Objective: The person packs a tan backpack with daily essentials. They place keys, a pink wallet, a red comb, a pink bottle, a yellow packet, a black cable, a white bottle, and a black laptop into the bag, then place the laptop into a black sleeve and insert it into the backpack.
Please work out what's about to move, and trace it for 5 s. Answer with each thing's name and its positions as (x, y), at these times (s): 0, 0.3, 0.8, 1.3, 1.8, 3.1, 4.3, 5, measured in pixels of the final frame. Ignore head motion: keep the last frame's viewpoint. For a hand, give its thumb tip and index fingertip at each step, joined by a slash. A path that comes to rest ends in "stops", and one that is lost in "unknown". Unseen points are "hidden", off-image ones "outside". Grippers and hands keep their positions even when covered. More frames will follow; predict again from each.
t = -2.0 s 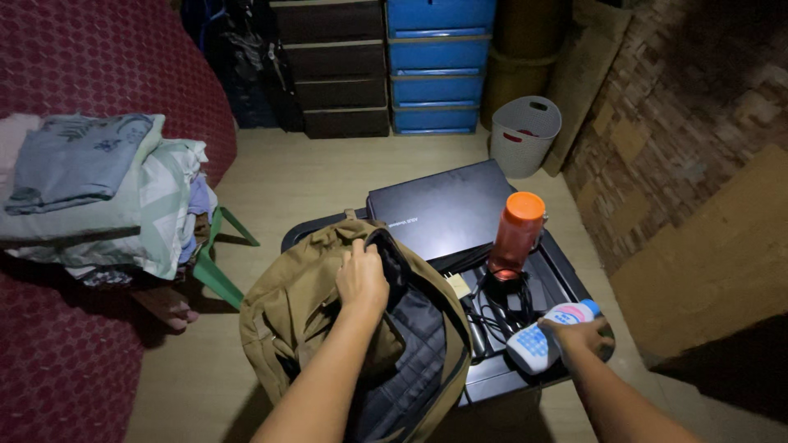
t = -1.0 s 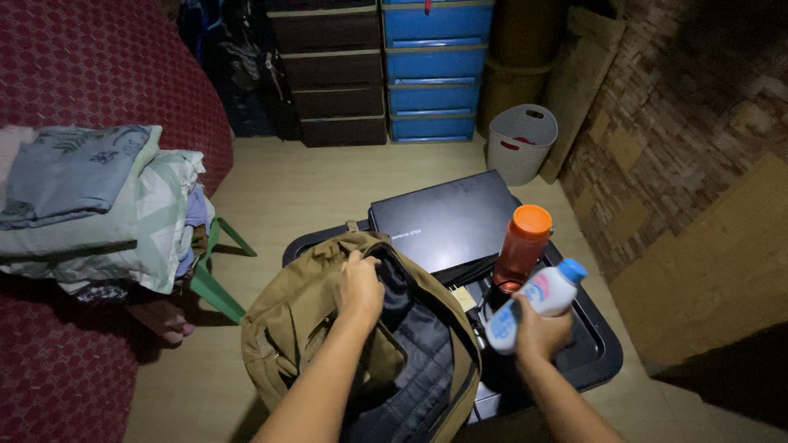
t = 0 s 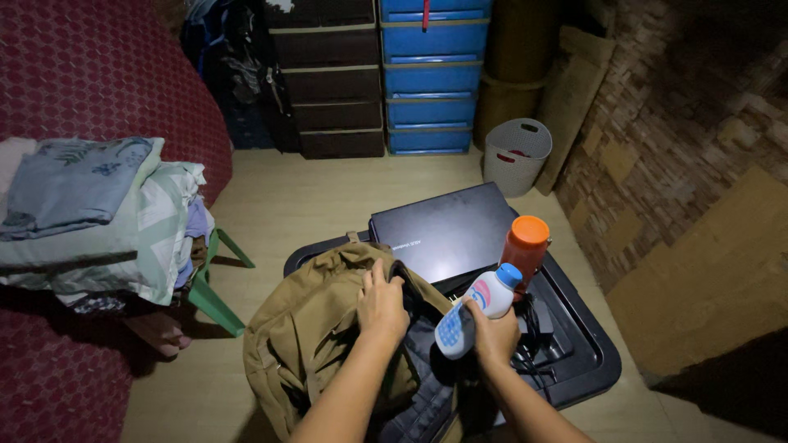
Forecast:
white bottle with blue cap: (477, 310) (470, 311) (453, 298) (440, 307) (442, 303) (386, 292) hidden hidden
tan backpack: (342, 345) (343, 342) (344, 343) (344, 348) (345, 350) (334, 326) (357, 340) (359, 336)
left hand: (398, 313)/(401, 281) (401, 314)/(402, 284) (440, 347)/(416, 285) (393, 322)/(397, 303) (340, 263)/(355, 238) (311, 229)/(351, 203) (360, 280)/(382, 269) (377, 314)/(364, 286)
right hand: (467, 299)/(488, 302) (464, 296)/(480, 301) (440, 295)/(461, 283) (440, 292)/(468, 261) (449, 285)/(483, 277) (401, 300)/(399, 293) (478, 314)/(479, 308) (553, 262)/(568, 226)

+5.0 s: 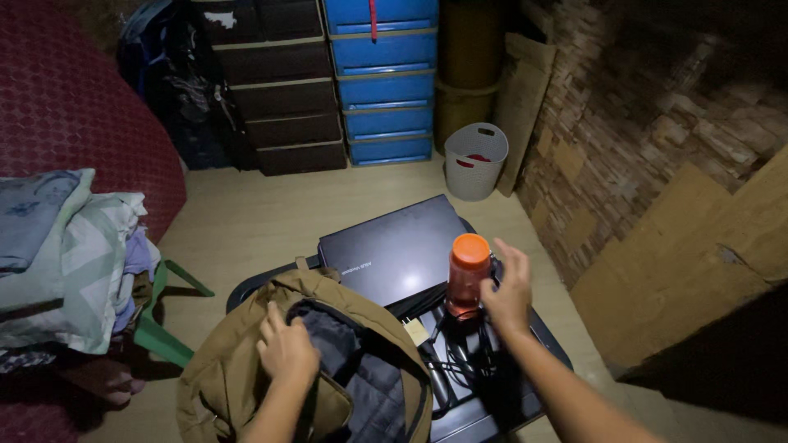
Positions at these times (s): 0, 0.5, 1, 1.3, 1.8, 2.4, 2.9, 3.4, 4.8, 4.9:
tan backpack: (308, 369) (302, 370) (309, 356) (310, 353) (316, 345) (297, 333) stops
left hand: (313, 352)/(298, 323) (356, 339)/(353, 313) (318, 341)/(316, 310) (336, 340)/(344, 303) (412, 319)/(414, 312) (434, 259)/(432, 254) (397, 286)/(357, 279) (397, 288)/(346, 277) (379, 281)/(387, 299) (377, 286)/(387, 302)
right hand: (489, 280)/(499, 243) (463, 271)/(477, 232) (462, 271)/(479, 226) (455, 285)/(455, 263) (481, 264)/(480, 244) (462, 199)/(461, 199) (467, 252)/(475, 245) (463, 251)/(471, 253) (467, 258)/(475, 258) (469, 259)/(478, 255)

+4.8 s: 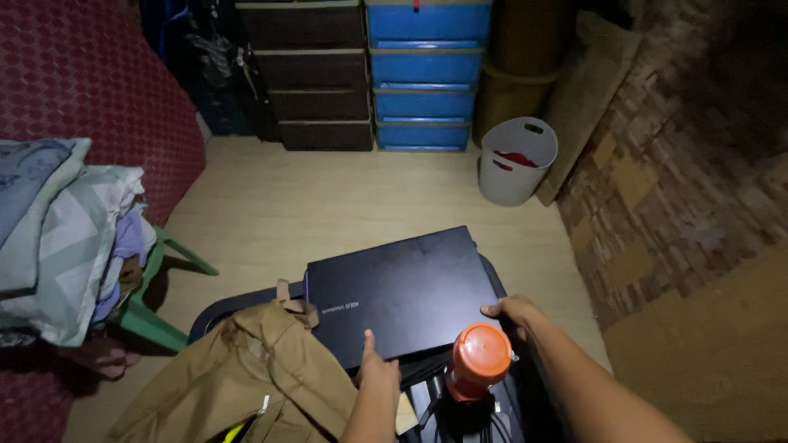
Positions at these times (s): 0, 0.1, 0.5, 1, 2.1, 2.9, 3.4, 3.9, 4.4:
black ASUS laptop: (400, 295) (401, 299) (410, 286) (414, 248) (382, 274) (415, 287) (425, 275) (411, 259) (325, 278)
black laptop sleeve: (421, 367) (421, 367) (421, 367) (421, 367) hidden hidden (288, 311) (195, 312) outside
left hand: (366, 328)/(377, 344) (364, 332)/(377, 346) (372, 319)/(388, 322) (377, 281)/(383, 277) (354, 349)/(365, 333) (419, 366)/(416, 356) (374, 322)/(375, 310) (311, 217)/(308, 207) (247, 316)/(255, 293)
right hand: (481, 308)/(492, 304) (483, 311)/(497, 302) (497, 287)/(496, 283) (513, 243)/(511, 244) (407, 285)/(407, 281) (449, 296)/(448, 286) (467, 288)/(465, 278) (469, 285)/(465, 263) (377, 299)/(377, 289)

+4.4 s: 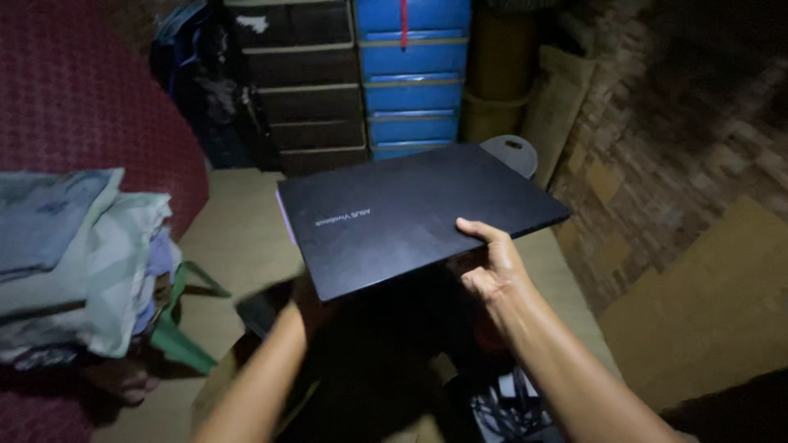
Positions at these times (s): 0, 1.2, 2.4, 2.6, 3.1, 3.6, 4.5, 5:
black ASUS laptop: (415, 215) (358, 388) outside outside outside (367, 423) (367, 381) (378, 400)
black laptop sleeve: (265, 310) (291, 310) (314, 336) (321, 334) (320, 316) (317, 344) (290, 346) (297, 352)
left hand: (347, 257)/(348, 244) (310, 358)/(305, 353) (269, 263)/(258, 266) (278, 263)/(268, 267) (304, 214)/(291, 212) (309, 370)/(291, 365) (338, 365)/(331, 362) (343, 391)/(333, 360)
right hand: (460, 220)/(454, 221) (427, 403)/(415, 391) outside outside outside (414, 420)/(405, 417) (382, 373)/(372, 375) (391, 387)/(387, 382)

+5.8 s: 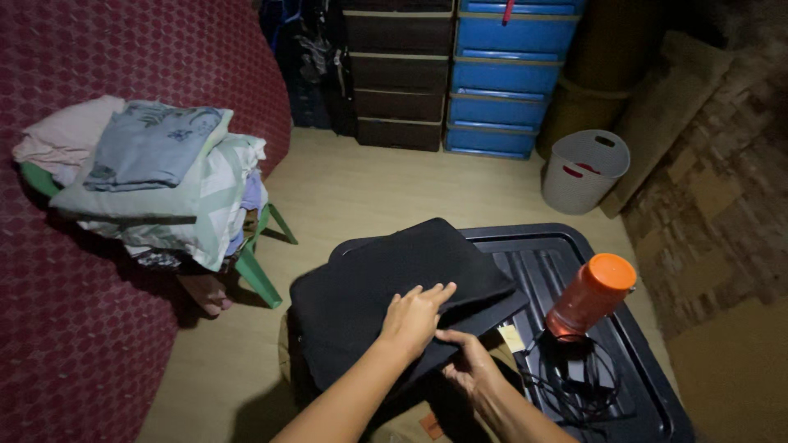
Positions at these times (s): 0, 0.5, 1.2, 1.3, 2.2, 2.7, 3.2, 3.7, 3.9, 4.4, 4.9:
black ASUS laptop: (474, 322) (488, 314) (442, 331) (441, 327) hidden hidden hidden hidden hidden hidden hidden
black laptop sleeve: (392, 293) (387, 305) (391, 297) (392, 298) (391, 313) (387, 313) (385, 312) (386, 313) (387, 312) stops
left hand: (437, 316)/(452, 284) (456, 314)/(465, 295) (400, 315)/(410, 301) (408, 321)/(413, 304) (417, 381)/(425, 333) (409, 353)/(434, 312) (398, 365)/(430, 313) (401, 357)/(434, 314) (397, 355)/(436, 313) (399, 351)/(438, 301) (405, 353)/(433, 298)
right hand: (442, 333)/(441, 339) (442, 331)/(431, 335) (441, 327)/(428, 327) (440, 326)/(428, 325) (454, 324)/(436, 322) (488, 321)/(476, 326) (513, 284)/(494, 271) (514, 287)/(513, 288) (522, 290)/(517, 290) (523, 285)/(522, 285) (522, 283)/(517, 287)

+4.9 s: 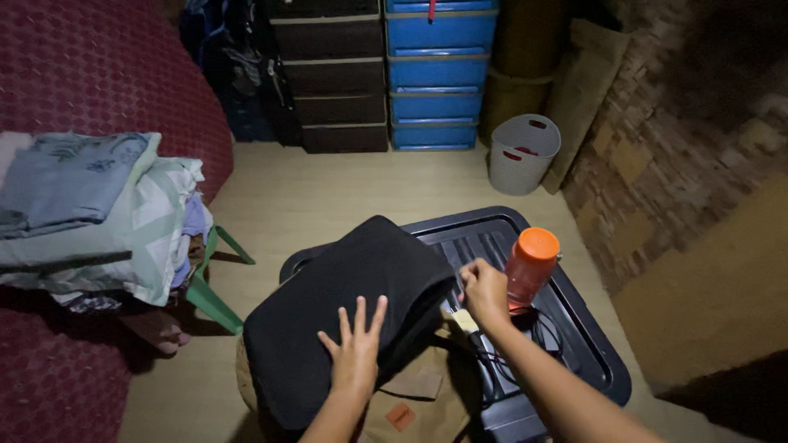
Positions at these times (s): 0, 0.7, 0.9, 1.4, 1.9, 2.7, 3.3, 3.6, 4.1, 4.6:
black laptop sleeve: (345, 316) (343, 317) (346, 313) (350, 320) (344, 322) (345, 321) (348, 304) (350, 296) stops
left hand: (362, 355)/(381, 297) (384, 336)/(421, 287) (393, 336)/(423, 288) (461, 301)/(461, 291) (433, 311)/(432, 311) (411, 358)/(427, 323) (397, 334)/(429, 309) (392, 311)/(431, 258) (399, 306)/(415, 270) (409, 319)/(413, 309)
right hand: (464, 270)/(461, 275) (458, 284)/(455, 289) (462, 283)/(457, 288) (471, 287)/(471, 289) (471, 308)/(470, 311) (460, 331)/(463, 327) (465, 273)/(464, 274) (456, 255)/(458, 257) (408, 303)/(405, 313) (420, 311)/(420, 318)

